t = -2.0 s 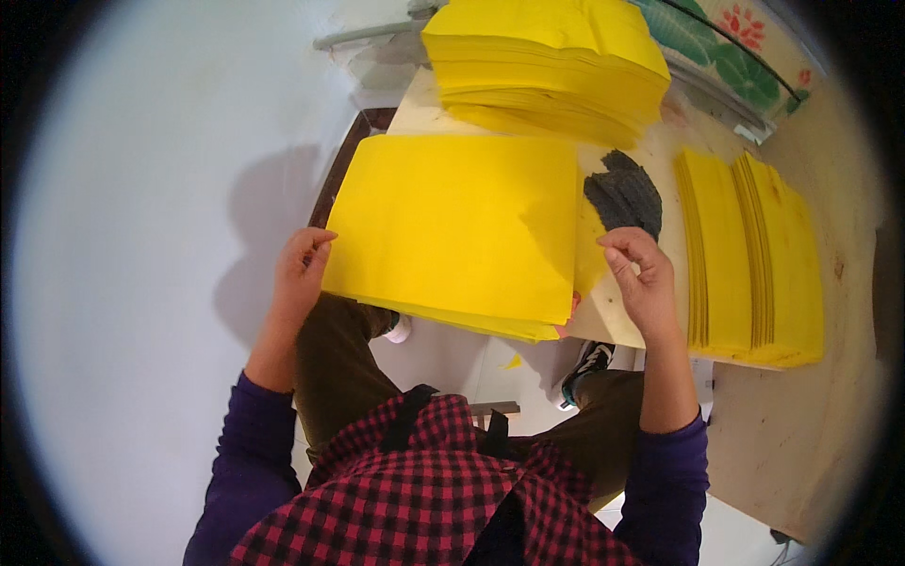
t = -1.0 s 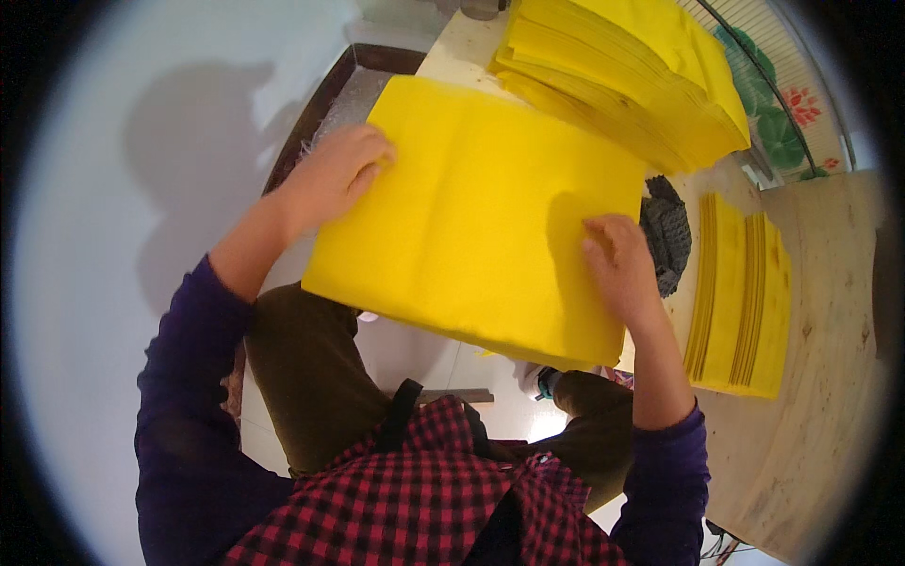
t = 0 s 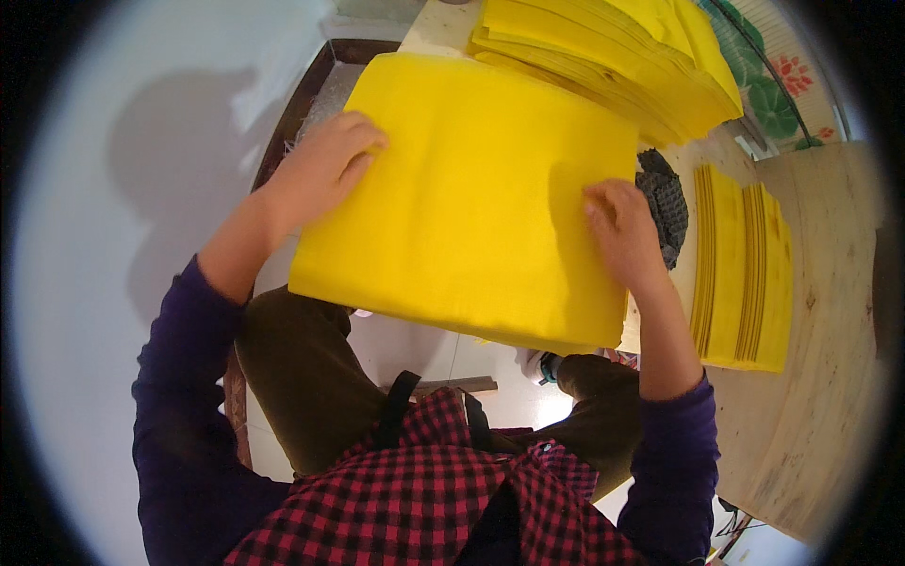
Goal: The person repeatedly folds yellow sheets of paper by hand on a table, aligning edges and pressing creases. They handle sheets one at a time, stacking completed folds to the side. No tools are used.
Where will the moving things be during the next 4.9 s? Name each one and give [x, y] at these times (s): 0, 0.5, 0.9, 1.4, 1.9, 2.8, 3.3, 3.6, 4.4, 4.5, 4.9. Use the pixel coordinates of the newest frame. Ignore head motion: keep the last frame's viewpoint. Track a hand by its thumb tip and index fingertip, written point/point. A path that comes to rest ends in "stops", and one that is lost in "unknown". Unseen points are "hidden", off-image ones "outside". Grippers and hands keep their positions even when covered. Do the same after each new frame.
left hand: [361, 155]/[377, 144] [365, 156]/[383, 143] [361, 171]/[381, 156] [372, 173]/[387, 161] [352, 236]/[360, 203] [360, 241]/[368, 223] [359, 253]/[368, 222] [360, 264]/[369, 223] [360, 246]/[365, 227] [360, 243]/[365, 227] [359, 238]/[360, 229]
right hand: [593, 208]/[595, 195] [599, 200]/[600, 187] [600, 224]/[600, 208] [591, 225]/[594, 203] [580, 299]/[581, 265] [586, 305]/[590, 276] [599, 301]/[602, 272] [600, 300]/[606, 271] stops

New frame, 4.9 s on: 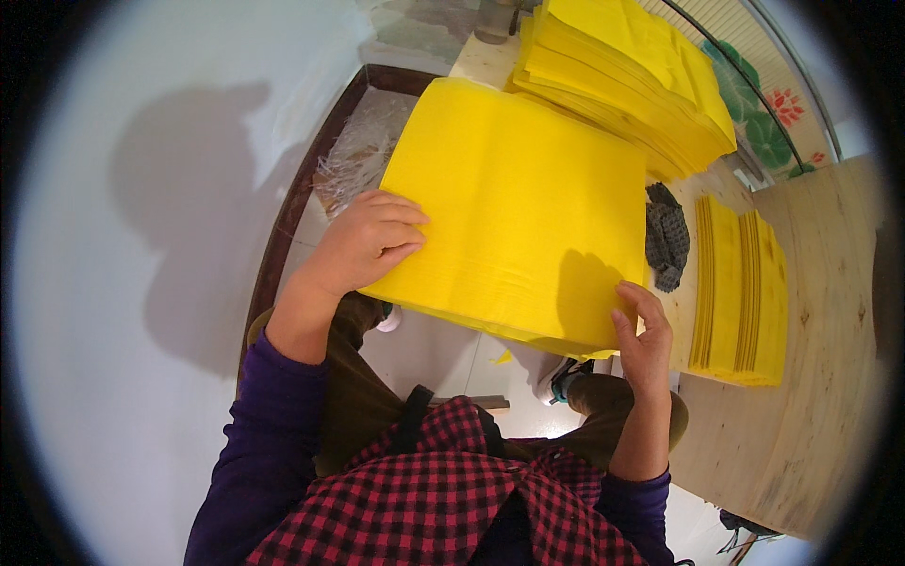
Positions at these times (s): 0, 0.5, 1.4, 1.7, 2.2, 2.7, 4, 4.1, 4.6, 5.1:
thin bunch of yellow paper sheets: [511, 209] [509, 208] [510, 206] [510, 204] [508, 203] [507, 206] [514, 212] [513, 212] [518, 213] [556, 221]
left hand: [413, 245]/[415, 237] [406, 250]/[409, 238] [404, 242]/[404, 234] [404, 243]/[403, 234] [400, 238]/[401, 229] [400, 242]/[401, 234] [356, 170]/[373, 159] [363, 170]/[379, 165] [373, 178]/[374, 156] [542, 278]/[562, 245]

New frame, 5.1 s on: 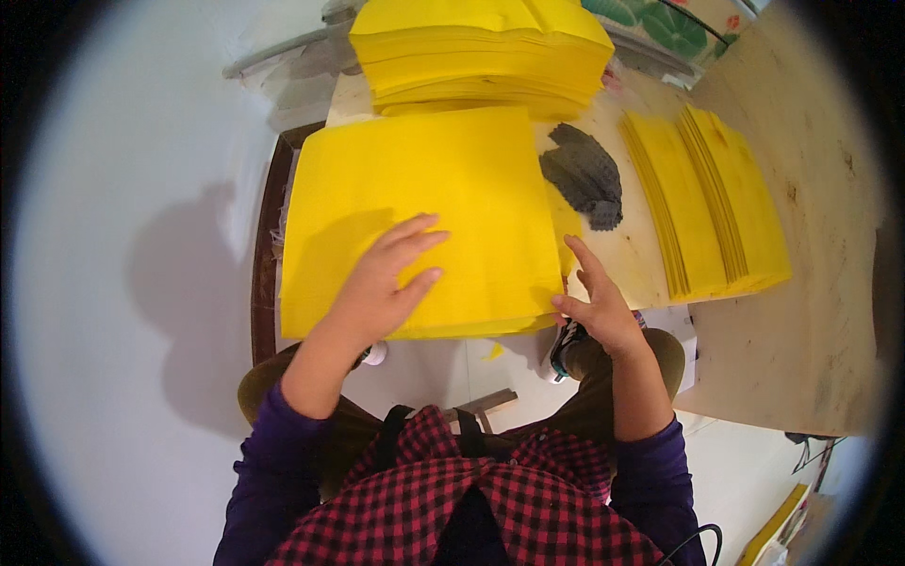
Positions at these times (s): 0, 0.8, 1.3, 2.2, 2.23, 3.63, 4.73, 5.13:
thin bunch of yellow paper sheets: [424, 215] [448, 213] [445, 212] [444, 216] [444, 216] [440, 217] [446, 217] [448, 215]
left hand: [432, 273]/[441, 235] [513, 293]/[520, 252] [513, 314]/[528, 255] [503, 277]/[516, 252] [503, 276]/[515, 252] [502, 267]/[505, 240] stops
right hand: [556, 299]/[572, 242] [540, 313]/[557, 246] [548, 305]/[560, 243] [564, 269]/[573, 236] [565, 275]/[573, 247] [545, 325]/[561, 325] [540, 321]/[546, 320] [549, 323]/[555, 324]

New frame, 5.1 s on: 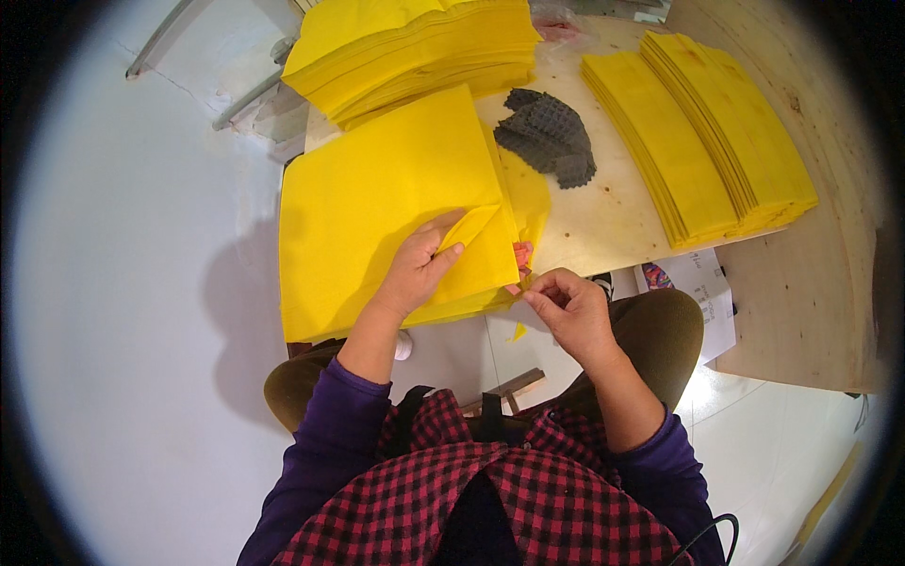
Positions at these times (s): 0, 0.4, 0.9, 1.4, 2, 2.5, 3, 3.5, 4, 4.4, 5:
thin bunch of yellow paper sheets: [396, 212] [391, 211] [387, 209] [385, 210] [381, 218] [378, 218] [378, 216] [378, 220] [377, 221] [378, 217] [381, 213]
left hand: [461, 248]/[465, 225] [462, 249]/[467, 231] [473, 273]/[478, 234] [394, 303]/[405, 271] [313, 325]/[320, 291] [340, 318]/[348, 281] [368, 308]/[377, 279] [374, 307]/[378, 280] [384, 300]/[390, 272] [430, 279]/[438, 256] [423, 265]/[428, 253]
right hand: [526, 297]/[533, 297] [526, 258]/[529, 228] [505, 239]/[491, 229] [520, 246]/[500, 236] [511, 242]/[501, 232] [505, 236]/[496, 226] [512, 243]/[499, 236] [518, 238]/[506, 229] [513, 233]/[500, 225] [544, 199]/[536, 185] [570, 155]/[572, 148]

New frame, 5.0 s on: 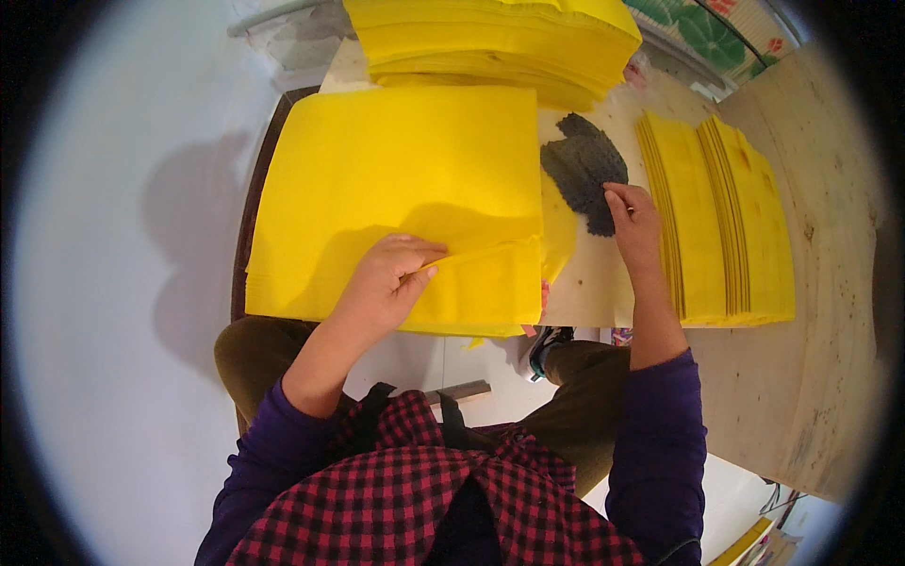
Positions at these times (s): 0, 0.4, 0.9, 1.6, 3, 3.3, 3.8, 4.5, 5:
thin bunch of yellow paper sheets: [403, 195] [400, 198] [401, 198] [400, 197] [383, 183] [382, 181] [388, 167] stops
left hand: [434, 269]/[441, 257] [435, 270]/[440, 258] [435, 271]/[440, 258] [440, 275]/[443, 258] [261, 274]/[264, 251] [262, 243]/[266, 226] [267, 198]/[281, 202] [262, 197]/[260, 216] [274, 216]/[267, 229]
right hand: [602, 201]/[607, 195] [539, 308]/[540, 292] [537, 289]/[539, 286] [531, 270]/[544, 268] [522, 240]/[520, 231] [531, 229]/[528, 221] [542, 192]/[539, 187] [539, 191]/[541, 190] [533, 191]/[544, 179]

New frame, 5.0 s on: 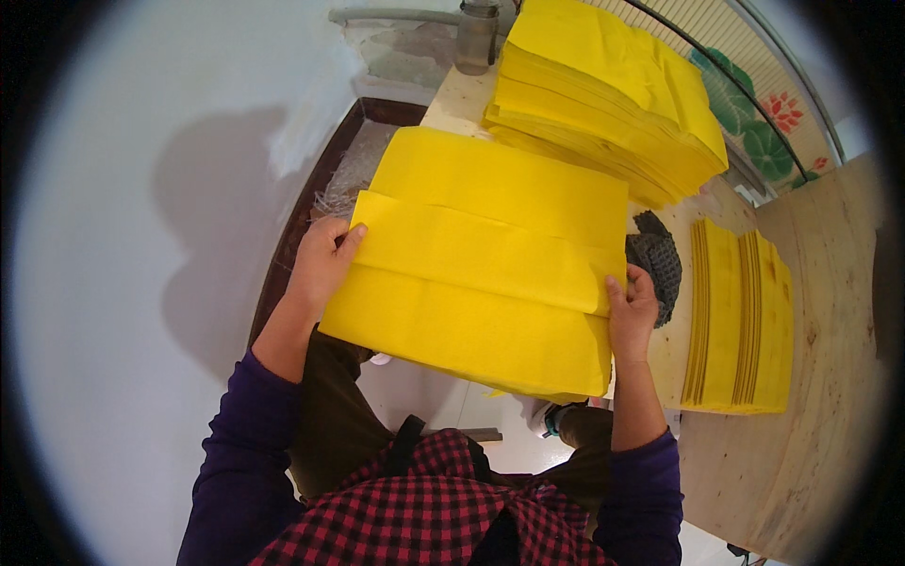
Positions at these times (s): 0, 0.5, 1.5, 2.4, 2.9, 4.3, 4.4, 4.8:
left hand: [360, 230]/[346, 240] [360, 232]/[346, 239] [361, 231]/[346, 236] [370, 232]/[354, 237] [521, 292]/[513, 243] [378, 233]/[354, 194] [402, 246]/[380, 200] [426, 282]/[407, 235]
right hand: [608, 276]/[618, 266] [627, 277]/[633, 268] [568, 303]/[608, 252] [537, 272]/[586, 241] [538, 267]/[585, 239] [544, 292]/[587, 258] [524, 299]/[565, 256] [527, 333]/[568, 287]

